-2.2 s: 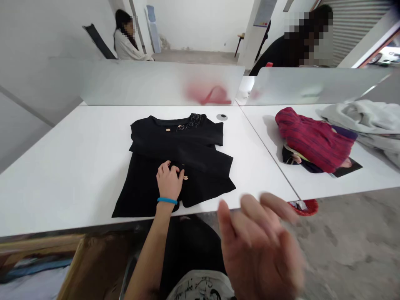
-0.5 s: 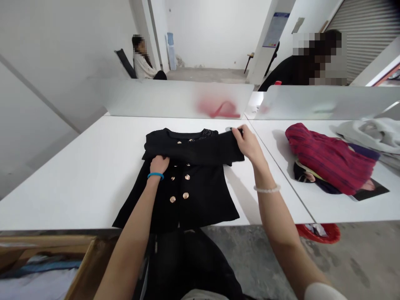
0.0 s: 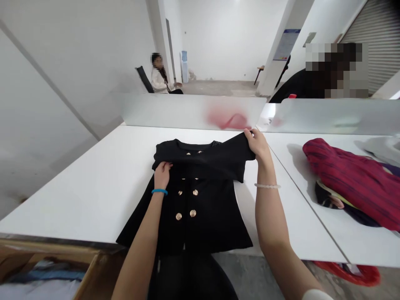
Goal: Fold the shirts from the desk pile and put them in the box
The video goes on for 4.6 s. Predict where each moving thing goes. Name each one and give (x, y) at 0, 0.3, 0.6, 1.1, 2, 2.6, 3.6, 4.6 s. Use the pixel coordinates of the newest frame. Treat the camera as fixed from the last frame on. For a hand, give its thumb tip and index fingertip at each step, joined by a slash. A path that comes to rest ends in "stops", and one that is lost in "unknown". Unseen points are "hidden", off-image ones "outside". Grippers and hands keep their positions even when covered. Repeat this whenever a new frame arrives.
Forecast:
black top with gold buttons: (189, 187) (190, 187) (190, 186) (190, 186) (190, 183) (189, 184) (194, 195) (195, 180)
left hand: (169, 165)/(172, 164) (173, 171)/(169, 166) (163, 165)/(165, 160) (157, 168)/(164, 162) (194, 186)/(193, 191) (189, 198)/(189, 191) (135, 259)/(152, 244) (190, 190)/(189, 179)
right hand: (246, 130)/(245, 137) (241, 125)/(239, 134) (244, 131)/(243, 137) (241, 146)/(243, 147) (217, 164)/(219, 157) (214, 157)/(216, 150) (249, 256)/(234, 248) (199, 187)/(199, 174)

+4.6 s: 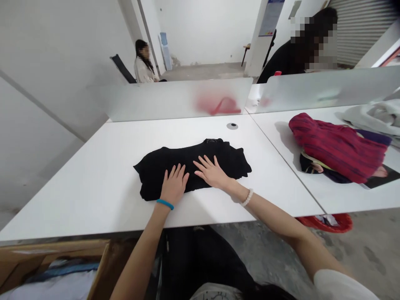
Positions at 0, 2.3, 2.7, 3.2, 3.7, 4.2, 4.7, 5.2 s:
black top with gold buttons: (191, 167) (177, 180) (179, 180) (179, 186) (179, 188) (179, 184) (175, 196) (178, 211)
left hand: (187, 176)/(185, 166) (174, 201)/(178, 187) (147, 182)/(151, 169) (189, 167)/(186, 160) (203, 165)/(203, 155) (187, 202)/(182, 186) (182, 216)/(171, 197) (155, 238)/(134, 230)
right hand: (195, 172)/(193, 161) (178, 200)/(168, 180) (173, 209)/(168, 190) (177, 208)/(183, 189) (176, 209)/(183, 189) (196, 191)/(193, 183) (194, 192)/(201, 173) (193, 211)/(192, 191)

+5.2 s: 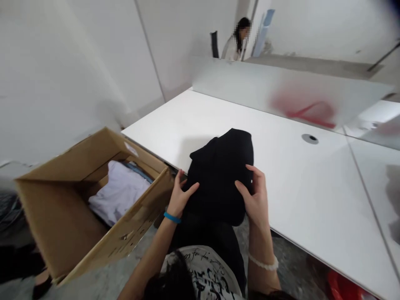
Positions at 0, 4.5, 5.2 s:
red plaid shirt: outside outside (253, 169)
left hand: (197, 182)/(183, 169) (221, 105)/(214, 97) (216, 147)/(214, 147)
right hand: (238, 181)/(244, 167) (348, 149)/(335, 149) (294, 179)/(299, 171)

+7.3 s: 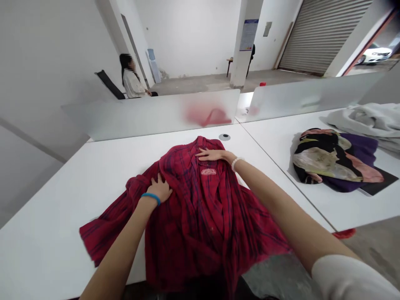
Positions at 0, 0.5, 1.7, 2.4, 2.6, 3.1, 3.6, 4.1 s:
red plaid shirt: (191, 212) (197, 202) (188, 201) (185, 208) (185, 205) (183, 206) (184, 205) (184, 202)
left hand: (170, 187)/(169, 177) (190, 159)/(185, 149) (177, 159)/(174, 152) (175, 159)/(171, 153) (175, 159)/(171, 153) (175, 158)/(171, 153) (168, 154)/(168, 149) (190, 164)/(189, 160)
right hand: (197, 161)/(195, 156) (195, 154)/(195, 147) (238, 270)/(237, 259) outside (270, 242)/(273, 257) (282, 262)/(288, 280) (369, 195)/(332, 192) (235, 270)/(233, 256)

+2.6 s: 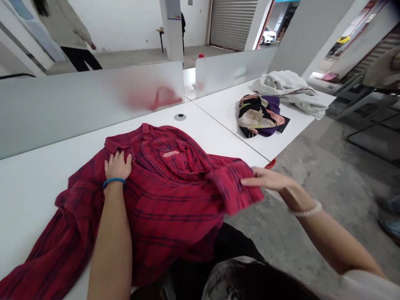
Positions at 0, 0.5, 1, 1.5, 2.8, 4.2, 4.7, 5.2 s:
red plaid shirt: (161, 196) (159, 198) (160, 198) (159, 195) (168, 197) (164, 197) (158, 198) (151, 182)
left hand: (130, 156)/(122, 152) (130, 155)/(123, 151) (118, 153)/(116, 147) (152, 155)/(149, 152) (129, 137)/(131, 137) (133, 147)/(132, 143) (128, 142)/(128, 137) (122, 135)/(122, 130)
right hand: (239, 187)/(244, 196) (249, 196)/(255, 205) (284, 128)/(266, 135) (221, 223)/(217, 214) (236, 231)/(234, 237) (216, 240)/(221, 242) unknown

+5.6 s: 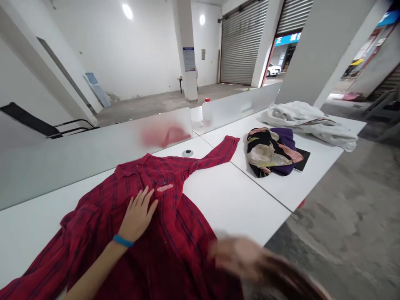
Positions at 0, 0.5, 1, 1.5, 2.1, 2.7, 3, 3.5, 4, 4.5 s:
red plaid shirt: (147, 233) (141, 230) (142, 225) (140, 224) (145, 221) (144, 229) (148, 223) (151, 217) (148, 248) (148, 248)
left hand: (153, 203)/(153, 189) (128, 248)/(129, 223) (129, 248)/(129, 224) (132, 242)/(137, 222) (225, 261)/(226, 259) (203, 240)/(201, 216) (175, 186)/(176, 182) (167, 178)/(162, 172) (167, 183)/(164, 175) outside/(149, 285)
right hand: (213, 231)/(209, 231) (211, 150)/(211, 148) unknown

